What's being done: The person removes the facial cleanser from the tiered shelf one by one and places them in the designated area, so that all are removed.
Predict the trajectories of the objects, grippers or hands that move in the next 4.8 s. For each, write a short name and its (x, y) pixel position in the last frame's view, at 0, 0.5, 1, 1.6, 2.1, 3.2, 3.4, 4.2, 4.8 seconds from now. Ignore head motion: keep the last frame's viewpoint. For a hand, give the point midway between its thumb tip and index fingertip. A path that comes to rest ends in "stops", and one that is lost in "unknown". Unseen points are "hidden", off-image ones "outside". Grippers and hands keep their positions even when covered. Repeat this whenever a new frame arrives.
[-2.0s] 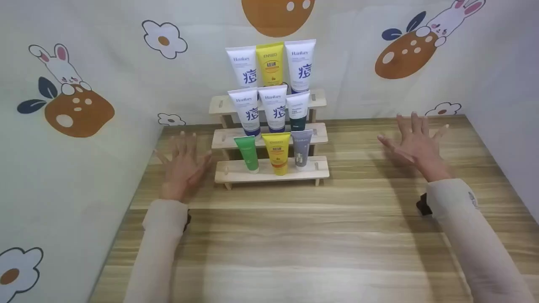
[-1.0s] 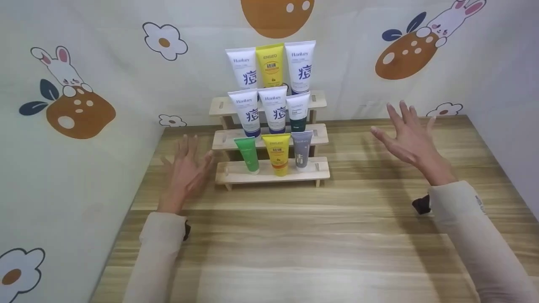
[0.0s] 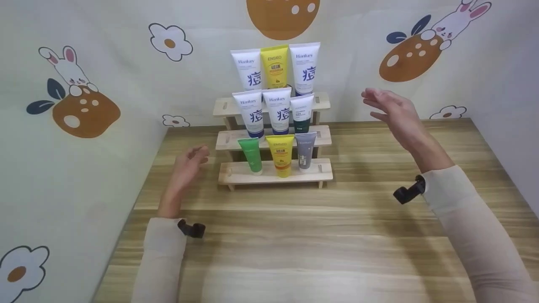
white cleanser tube with blue band: (305, 70) (305, 70) (305, 70) (305, 70) (304, 70) (320, 67) (333, 65) (366, 86) (367, 110)
left hand: (202, 149) (201, 153) (208, 168) (214, 174) stops
right hand: (365, 95) (347, 77) (331, 65) (319, 57) (307, 59) (320, 49) (332, 47) (366, 65) (369, 90)

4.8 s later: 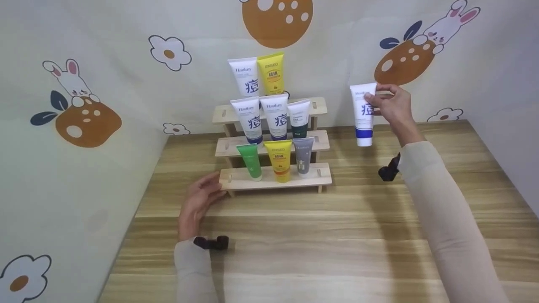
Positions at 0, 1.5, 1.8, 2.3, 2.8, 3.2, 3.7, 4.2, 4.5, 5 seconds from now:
white cleanser tube with blue band: (364, 114) (353, 143) (354, 146) stops
right hand: (365, 95) (356, 126) (357, 131) (355, 135) (349, 113) (328, 86) (302, 74) (282, 68) (275, 69) (271, 69)

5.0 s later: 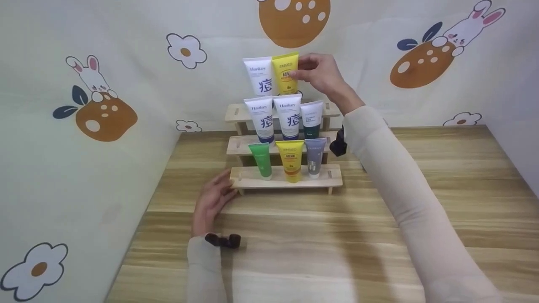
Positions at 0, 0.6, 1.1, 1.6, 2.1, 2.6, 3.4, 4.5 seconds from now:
large yellow cleanser tube: (286, 77) (309, 75) (343, 71) (371, 80) (391, 97) (395, 121) (391, 145) (391, 149)
right hand: (286, 69) (309, 62) (346, 54) (373, 64) (392, 81) (395, 106) (393, 130) (392, 139)

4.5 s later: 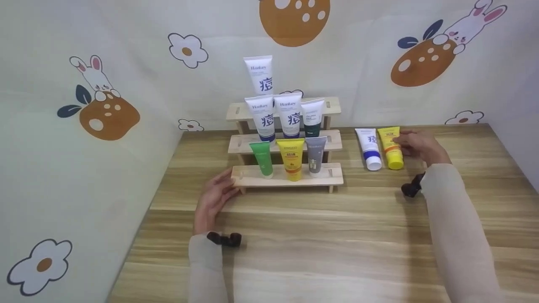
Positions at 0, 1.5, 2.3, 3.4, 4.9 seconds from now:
white cleanser tube with blue band: (261, 79) (261, 79) (261, 79) (261, 79) (339, 75)
right hand: (394, 138) (335, 58) (280, 57) (261, 71) (340, 55)

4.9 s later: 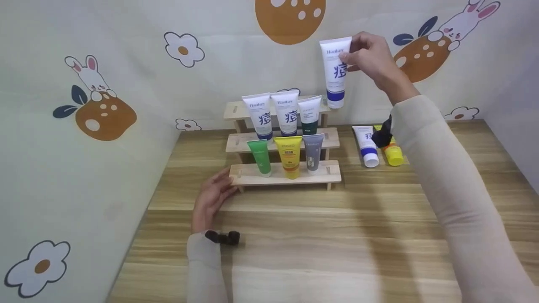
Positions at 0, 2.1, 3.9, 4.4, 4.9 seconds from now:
white cleanser tube with blue band: (335, 72) hidden (414, 146) stops

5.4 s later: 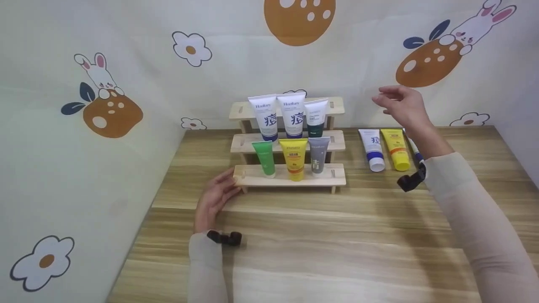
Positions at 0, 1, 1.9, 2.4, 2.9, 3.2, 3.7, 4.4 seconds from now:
white and dark green cleanser tube: (316, 120) (316, 120) (316, 119) (316, 118) (319, 117) (322, 116) (338, 118) (381, 115)
right hand: (372, 96) (331, 103) (315, 115) (313, 121) (317, 120) (321, 118) (336, 117) (380, 113)

